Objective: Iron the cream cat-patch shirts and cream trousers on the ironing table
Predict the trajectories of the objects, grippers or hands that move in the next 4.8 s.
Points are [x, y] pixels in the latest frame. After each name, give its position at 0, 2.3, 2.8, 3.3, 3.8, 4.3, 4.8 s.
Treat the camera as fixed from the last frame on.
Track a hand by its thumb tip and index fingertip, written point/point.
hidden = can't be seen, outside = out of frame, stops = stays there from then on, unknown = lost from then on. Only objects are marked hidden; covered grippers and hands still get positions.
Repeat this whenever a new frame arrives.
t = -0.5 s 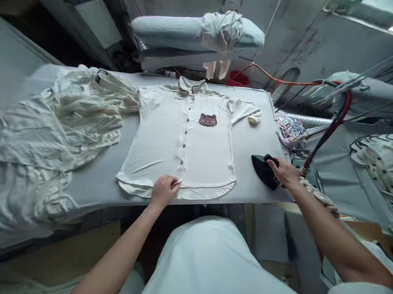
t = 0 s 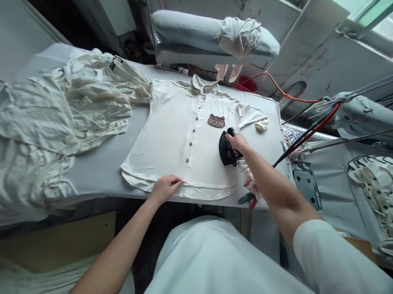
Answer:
black steam iron: [228, 148] [201, 189] [270, 172] stops
cream cat-patch shirt: [192, 140] [192, 140] [186, 142] [179, 160] [170, 180] [185, 176] [174, 175]
left hand: [182, 185]/[182, 187] [118, 164]/[120, 167] unknown
right hand: [226, 138]/[229, 149] [191, 188]/[195, 190] [220, 174]/[220, 170] unknown

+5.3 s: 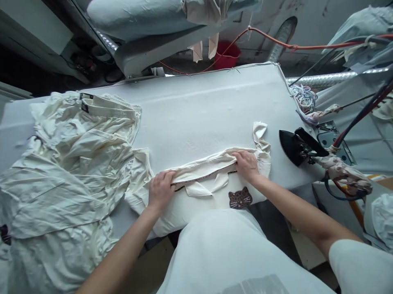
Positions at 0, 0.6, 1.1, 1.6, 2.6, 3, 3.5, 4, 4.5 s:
black steam iron: [299, 146] [299, 146] [299, 146] [299, 146] [212, 186] [248, 155] [220, 149] [201, 167] [172, 170]
cream cat-patch shirt: [203, 194] [200, 196] [191, 192] [199, 193] [203, 194] [209, 188] [205, 189] [205, 189] [187, 202]
left hand: [174, 182]/[177, 176] [192, 169]/[193, 163] [182, 152]/[181, 160] [215, 146]/[212, 157] [220, 146]/[214, 151] [217, 144]/[213, 140] [189, 148]/[188, 144] [179, 160]/[183, 160] [148, 188]/[144, 193]
right hand: [236, 163]/[229, 157] [213, 163]/[206, 156] [191, 159]/[195, 157] [207, 179]/[206, 182] [202, 200]/[207, 194] [231, 155]/[238, 158] [209, 149]/[213, 150] [192, 184]/[200, 179] [171, 163]/[178, 163]

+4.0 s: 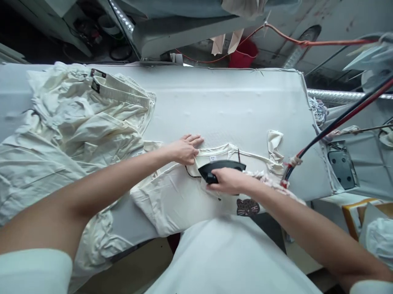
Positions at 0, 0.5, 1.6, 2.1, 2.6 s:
black steam iron: [220, 172] [188, 173] [239, 195] [327, 187] [336, 219]
cream cat-patch shirt: [200, 200] [195, 205] [216, 195] [216, 195] [226, 225]
left hand: [192, 160]/[196, 160] [155, 185]/[150, 189] [229, 142]/[228, 128] [204, 237]/[201, 243] unknown
right hand: [206, 188]/[213, 183] [185, 163]/[191, 163] [227, 208]/[232, 207] [315, 163]/[318, 165] [238, 264]/[234, 251]

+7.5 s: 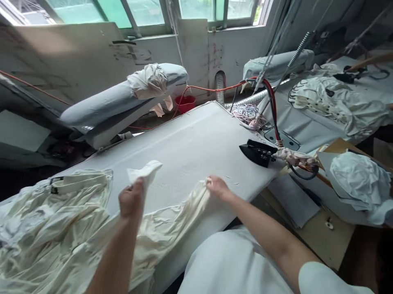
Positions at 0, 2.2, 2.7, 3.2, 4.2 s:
black steam iron: [258, 153] [258, 153] [258, 153] [258, 153] [181, 233]
cream cat-patch shirt: [161, 233] outside [142, 269] [150, 265] hidden
right hand: [209, 184]/[208, 179] [190, 175]/[195, 179] [203, 208]/[196, 202] [208, 195]/[200, 192] [172, 241]/[177, 230]

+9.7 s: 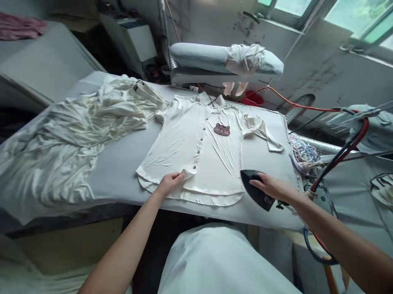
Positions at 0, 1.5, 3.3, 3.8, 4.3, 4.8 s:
black steam iron: [258, 189] [140, 182] [277, 186] stops
cream cat-patch shirt: [200, 149] [194, 150] [183, 173] [181, 188] [161, 183] [172, 179]
left hand: [185, 175]/[185, 178] [118, 174]/[123, 175] [109, 182]/[112, 188] [141, 171]/[144, 164] [127, 145]/[126, 141] [142, 136]/[144, 138]
right hand: [247, 180]/[251, 183] [116, 177]/[128, 178] [234, 213]/[230, 216] [205, 190]/[202, 186] [180, 148]/[183, 146] [198, 141]/[196, 140]

